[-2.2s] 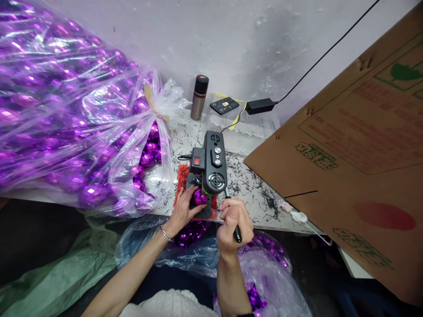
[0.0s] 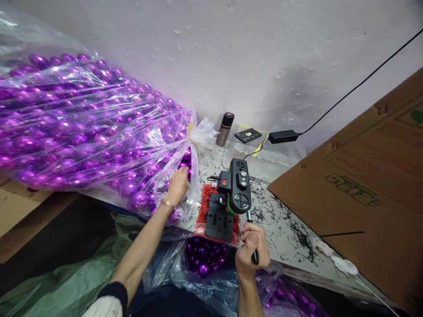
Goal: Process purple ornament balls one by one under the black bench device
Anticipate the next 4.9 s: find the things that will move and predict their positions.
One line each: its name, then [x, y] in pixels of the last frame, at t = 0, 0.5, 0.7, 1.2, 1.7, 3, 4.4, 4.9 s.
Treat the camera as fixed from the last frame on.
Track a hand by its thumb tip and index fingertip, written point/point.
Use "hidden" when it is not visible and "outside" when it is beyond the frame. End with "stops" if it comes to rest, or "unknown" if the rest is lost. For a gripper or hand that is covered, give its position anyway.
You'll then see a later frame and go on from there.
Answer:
black drill press lever handle: [254, 254] [253, 253] [253, 253] [264, 251] [265, 251] [249, 255] [255, 255] [253, 254]
shiny purple ornament ball: hidden hidden [189, 167] [209, 206] [218, 213] [223, 219] [219, 244] hidden
left hand: [185, 178]/[192, 171] [197, 176]/[193, 171] [193, 174]/[191, 163] [210, 206]/[208, 199] [220, 221]/[216, 206] [225, 227]/[222, 211] [214, 247]/[219, 230] [190, 181]/[188, 172]
right hand: [251, 232]/[239, 242] [250, 233]/[238, 241] [250, 232]/[238, 242] [257, 225]/[245, 237] [258, 225]/[246, 237] [250, 242]/[234, 242] [253, 233]/[239, 242] [251, 234]/[238, 243]

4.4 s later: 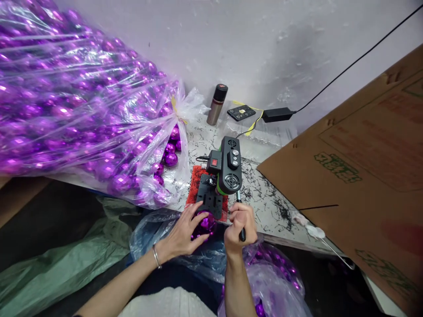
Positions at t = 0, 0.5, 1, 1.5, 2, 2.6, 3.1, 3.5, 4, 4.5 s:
black drill press lever handle: [242, 232] [239, 231] [251, 230] [248, 231] [246, 232] [237, 232] [234, 231] [251, 230] [240, 232] [242, 232]
shiny purple ornament ball: hidden hidden [191, 189] [208, 196] [212, 196] [211, 198] [212, 197] [212, 205] hidden hidden
left hand: [203, 225]/[208, 209] [178, 163]/[176, 154] [188, 188]/[190, 186] [210, 204]/[207, 189] [213, 204]/[211, 189] [215, 205]/[212, 189] [216, 204]/[212, 189] [213, 216]/[214, 198] [172, 152]/[175, 147] [184, 160]/[178, 148]
right hand: [241, 212]/[227, 220] [238, 213]/[226, 222] [246, 205]/[232, 219] [244, 209]/[231, 220] [243, 210]/[230, 221] [237, 218]/[223, 220] [234, 220]/[222, 220] [246, 210]/[231, 219] [240, 213]/[226, 221] [241, 212]/[228, 221]

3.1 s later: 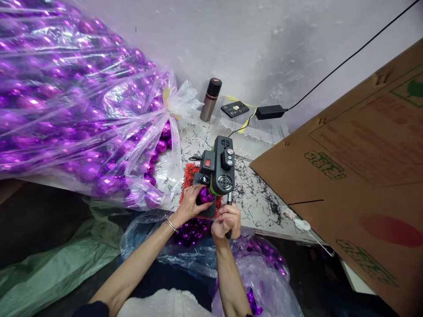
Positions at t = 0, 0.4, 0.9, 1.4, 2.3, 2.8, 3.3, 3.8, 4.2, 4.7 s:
black drill press lever handle: [229, 230] [245, 230] [234, 231] [237, 232] [241, 233] [240, 233] [232, 232] [229, 230] [241, 232] [236, 231]
shiny purple ornament ball: hidden hidden hidden [169, 155] [202, 195] [206, 195] [206, 197] [207, 196] [208, 195] hidden
left hand: [210, 202]/[206, 188] [207, 214]/[208, 196] [164, 150]/[167, 144] [176, 159]/[171, 145] [204, 201]/[202, 186] [208, 202]/[207, 185] [210, 203]/[206, 187] [210, 202]/[207, 187] [211, 202]/[207, 186] [175, 186]/[180, 175]
right hand: [228, 219]/[216, 220] [241, 210]/[226, 219] [234, 213]/[221, 221] [236, 212]/[222, 221] [236, 211]/[224, 220] [237, 212]/[223, 221] [233, 218]/[218, 221] [230, 219]/[217, 220] [239, 210]/[225, 219] [235, 212]/[221, 221]

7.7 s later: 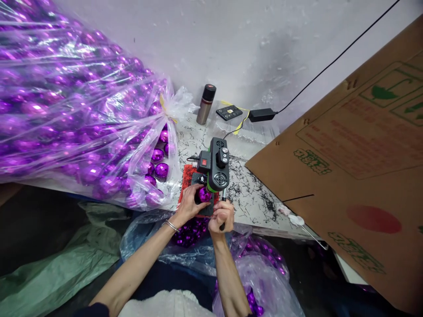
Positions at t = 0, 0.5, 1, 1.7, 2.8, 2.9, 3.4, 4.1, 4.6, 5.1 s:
black drill press lever handle: [222, 223] [235, 225] [232, 223] [242, 221] [226, 224] [226, 224] [226, 223] [232, 223] [239, 222] [241, 222]
shiny purple ornament ball: [205, 195] [204, 211] hidden hidden hidden hidden hidden hidden hidden hidden
shiny purple ornament ball: [161, 171] [161, 171] [166, 169] [200, 193] [205, 195] [205, 194] [204, 195] [203, 233] hidden hidden
shiny purple ornament ball: hidden hidden hidden hidden hidden hidden hidden hidden [168, 168] [197, 191]
left hand: [207, 201]/[203, 187] [200, 220]/[199, 203] [168, 174]/[168, 165] [200, 200]/[195, 186] [205, 202]/[203, 187] [206, 202]/[203, 187] [208, 201]/[204, 186] [162, 157]/[163, 151] [170, 166]/[170, 161] [200, 196]/[194, 183]
right hand: [226, 213]/[214, 216] [232, 206]/[220, 215] [230, 206]/[219, 216] [237, 199]/[224, 211] [227, 213]/[214, 215] [228, 214]/[214, 215] [229, 209]/[216, 215] [231, 205]/[219, 215] [236, 201]/[223, 213] [236, 201]/[223, 212]

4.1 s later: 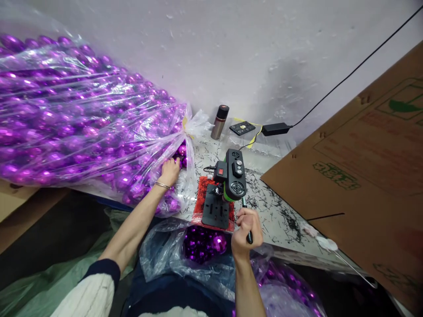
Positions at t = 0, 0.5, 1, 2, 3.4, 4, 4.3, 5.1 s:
black drill press lever handle: [249, 235] [256, 233] [258, 233] [243, 238] [246, 237] [247, 237] [253, 235] [255, 234]
shiny purple ornament ball: hidden [186, 179] [211, 202] [218, 207] [204, 231] hidden hidden hidden
shiny purple ornament ball: hidden hidden hidden hidden hidden hidden [180, 169] [213, 204]
left hand: [180, 169]/[180, 163] [188, 177]/[187, 171] [215, 207]/[208, 195] [221, 215]/[218, 199] [204, 223]/[202, 202] [195, 164]/[185, 157] [181, 166]/[182, 163] [217, 210]/[209, 196]
right hand: [247, 216]/[235, 226] [252, 211]/[239, 224] [252, 211]/[240, 222] [242, 224]/[230, 227] [245, 219]/[234, 227] [244, 218]/[234, 227] [248, 214]/[237, 226] [250, 214]/[237, 224]

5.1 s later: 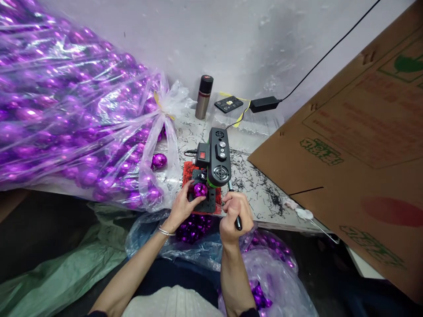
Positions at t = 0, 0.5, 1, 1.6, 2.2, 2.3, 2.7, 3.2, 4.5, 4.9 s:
black drill press lever handle: [238, 222] [236, 223] [228, 223] [222, 221] [234, 222] [233, 221] [233, 222] [242, 220] [228, 225] [227, 223]
shiny purple ornament ball: [200, 190] [206, 192] [205, 193] [205, 192] [199, 211] [196, 216] hidden hidden hidden hidden
shiny purple ornament ball: [159, 162] [159, 162] [159, 162] [159, 162] [159, 162] [159, 163] [163, 163] [193, 187] [205, 193] [206, 193]
left hand: [203, 196]/[195, 182] [209, 199]/[203, 184] [208, 199]/[203, 184] [209, 197]/[203, 183] [172, 184]/[175, 174] [163, 165]/[164, 160] [171, 160]/[164, 160] [195, 186]/[192, 180] [208, 198]/[203, 184] [209, 198]/[203, 184]
right hand: [233, 202]/[221, 212] [231, 205]/[219, 213] [229, 211]/[215, 214] [226, 211]/[214, 215] [231, 204]/[219, 214] [230, 205]/[219, 214] [231, 204]/[218, 214] [236, 196]/[224, 210] [228, 213]/[214, 215] [226, 212]/[214, 214]

